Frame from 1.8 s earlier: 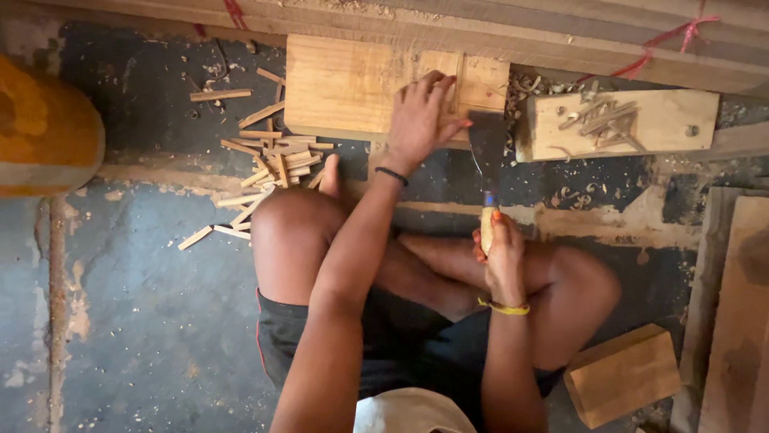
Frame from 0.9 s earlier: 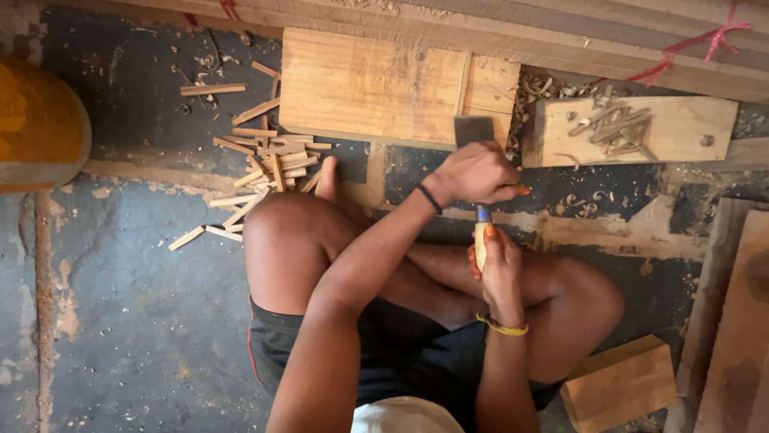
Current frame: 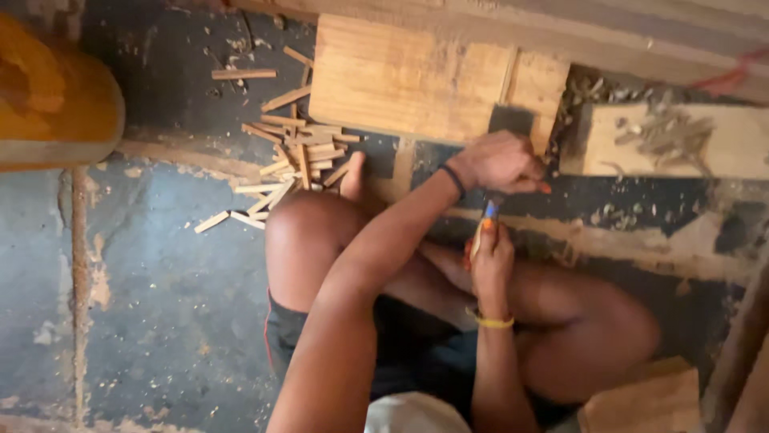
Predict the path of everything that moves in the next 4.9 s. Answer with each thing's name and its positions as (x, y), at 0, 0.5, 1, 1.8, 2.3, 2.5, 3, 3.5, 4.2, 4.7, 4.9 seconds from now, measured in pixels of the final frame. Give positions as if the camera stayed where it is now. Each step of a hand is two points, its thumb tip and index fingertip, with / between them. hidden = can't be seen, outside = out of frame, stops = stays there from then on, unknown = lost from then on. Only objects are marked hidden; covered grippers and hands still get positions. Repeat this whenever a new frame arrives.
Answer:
metal scraper with wooden handle: (496, 190) (494, 190) (503, 174) (502, 177) (505, 165) (503, 156) (510, 147) (499, 214) (512, 206) stops
left hand: (540, 185)/(517, 174) (542, 187)/(515, 177) (547, 168)/(527, 163) (542, 168)/(545, 169) (545, 154)/(533, 149) (543, 142)/(535, 140) (560, 142)/(549, 135) (549, 222)/(539, 213) (561, 209)/(532, 201) stops
right hand: (488, 218)/(475, 230) (490, 218)/(477, 229) (497, 205)/(485, 217) (497, 203)/(482, 217) (502, 191)/(488, 207) (498, 178)/(483, 197) (501, 172)/(490, 188) (505, 243)/(492, 252) (523, 244)/(505, 252) stops

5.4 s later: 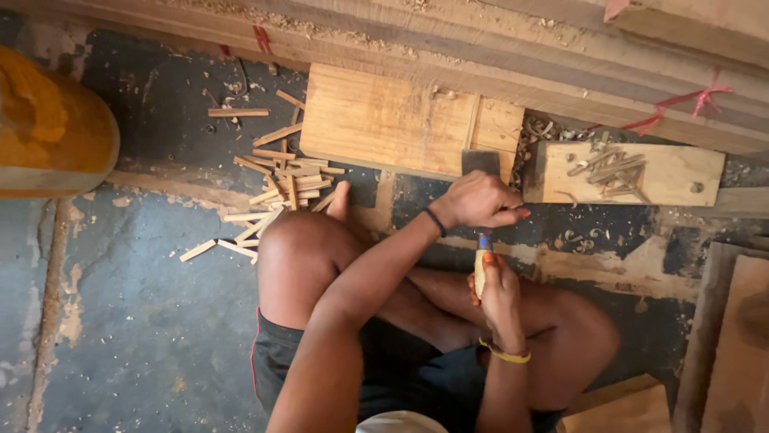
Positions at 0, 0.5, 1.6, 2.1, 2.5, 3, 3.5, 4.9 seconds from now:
metal scraper with wooden handle: (483, 224) (475, 213) (473, 174) (478, 158) (507, 181) (497, 208) (495, 207) (478, 217)
left hand: (523, 215)/(500, 211) (510, 207)/(505, 205) (510, 171)/(503, 171) (517, 157)/(509, 152) (484, 169)/(492, 146) (468, 164)/(471, 133) (464, 151)/(456, 134) (523, 213)/(498, 207)
right hand: (489, 255)/(476, 262) (473, 243)/(461, 252) (470, 203)/(458, 215) (477, 184)/(464, 198) (506, 212)/(491, 220) (485, 235)/(482, 245) (485, 236)/(483, 246) (485, 249)/(472, 259)

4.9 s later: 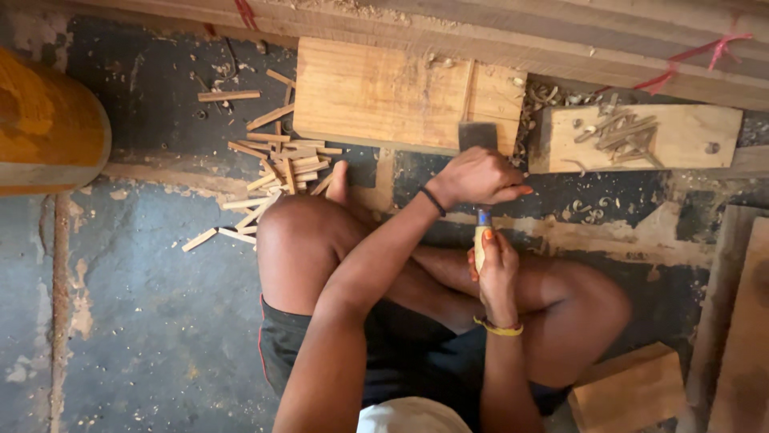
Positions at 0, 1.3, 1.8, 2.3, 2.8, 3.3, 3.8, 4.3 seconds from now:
metal scraper with wooden handle: (482, 198) (467, 180) (465, 173) (473, 136) (494, 149) (489, 195) (480, 193) (469, 182)
left hand: (529, 193)/(502, 188) (510, 170)/(490, 167) (504, 162)/(488, 160) (514, 122)/(512, 120) (540, 147)/(522, 142) (535, 192)/(513, 188) (525, 184)/(503, 184) (516, 173)/(500, 171)
right hand: (490, 232)/(477, 242) (464, 212)/(455, 222) (463, 204)/(453, 218) (469, 166)/(458, 180) (499, 179)/(484, 193) (498, 225)/(485, 236) (486, 222)/(474, 235) (469, 212)/(459, 225)

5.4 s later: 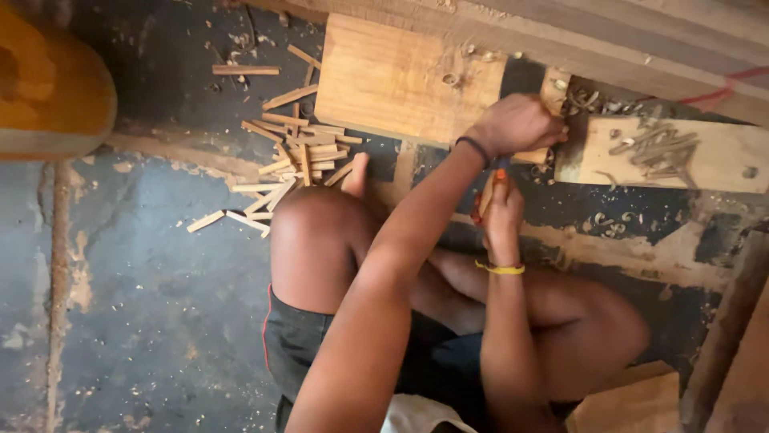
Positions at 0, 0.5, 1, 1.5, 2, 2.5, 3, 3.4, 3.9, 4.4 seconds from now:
metal scraper with wooden handle: (508, 143) (565, 207) (532, 205) (531, 206) (534, 208) (516, 209) (502, 194) (499, 172) (514, 141) (588, 183)
thin wooden stick: hidden (513, 102) (511, 98) (511, 94) (506, 89) (511, 80) (511, 80) (511, 80) (515, 87) (521, 96)
left hand: (563, 139)/(549, 133) (508, 138)/(515, 98) (503, 147)/(503, 118) (505, 146)/(504, 116) (507, 142)/(501, 99) (566, 230)/(561, 199) (555, 187)/(540, 180) (553, 163)/(536, 158) (566, 131)/(547, 125) (538, 152)/(531, 109)
right hand: (507, 172)/(489, 185) (548, 237)/(532, 242) (519, 239)/(513, 248) (521, 243)/(512, 246) (530, 246)/(515, 245) (519, 247)/(501, 254) (500, 230)/(483, 238) (495, 208)/(477, 220) (503, 176)/(486, 188) (573, 220)/(548, 222)

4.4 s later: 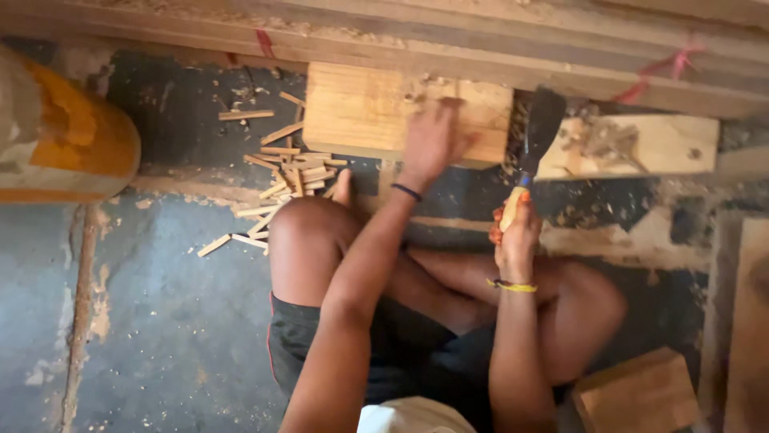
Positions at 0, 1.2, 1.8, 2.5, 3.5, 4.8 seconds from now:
metal scraper with wooden handle: (530, 164) (472, 186) (472, 180) (468, 158) (379, 147) (427, 166)
thin wooden stick: (458, 100) (465, 103) (546, 98) (628, 100) hidden hidden
left hand: (477, 138)/(463, 104) (442, 113)/(445, 101) (512, 112)/(513, 101) (591, 114)/(580, 96) (195, 295)/(193, 296) (228, 157)/(231, 155)
right hand: (525, 197)/(506, 204) (473, 217)/(470, 227) (467, 209)/(468, 213) (465, 194)/(467, 193) (381, 176)/(401, 164) (427, 200)/(433, 199)

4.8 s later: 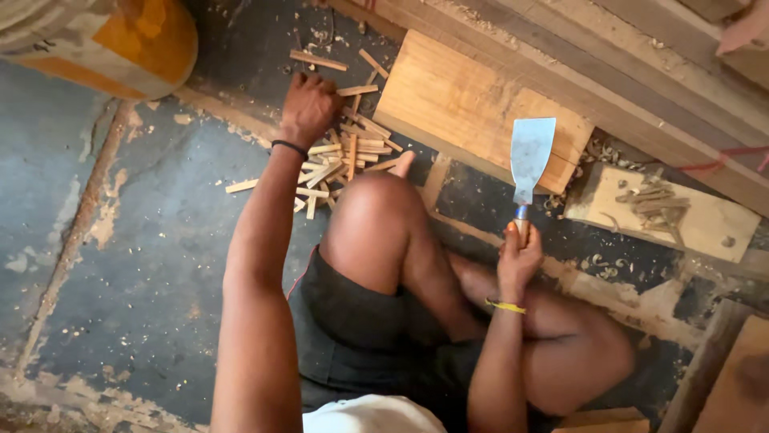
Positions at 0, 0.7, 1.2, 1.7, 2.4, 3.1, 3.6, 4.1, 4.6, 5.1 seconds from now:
metal scraper with wooden handle: (524, 192) (549, 213) (557, 214) (553, 216) (549, 229) (545, 230) stops
thin wooden stick: hidden (510, 109) (545, 125) (549, 127) (554, 129) (552, 128) (555, 127) (560, 128) stops
left hand: (336, 109)/(338, 108) (508, 126)/(498, 120) (557, 133)/(546, 126) (558, 118)/(541, 120) (544, 153)/(556, 130) (539, 145)/(556, 133) (542, 148)/(560, 129) (543, 152)/(556, 136) (544, 154)/(563, 134) (594, 239)/(622, 202)
right hand: (512, 224)/(515, 224) (539, 242)/(532, 247) (545, 241)/(532, 244) (541, 243)/(528, 246) (537, 255)/(526, 262) (531, 257)/(522, 264) (530, 257)/(520, 264) (529, 256)/(520, 264) (528, 257)/(519, 264) (538, 260)/(520, 266)

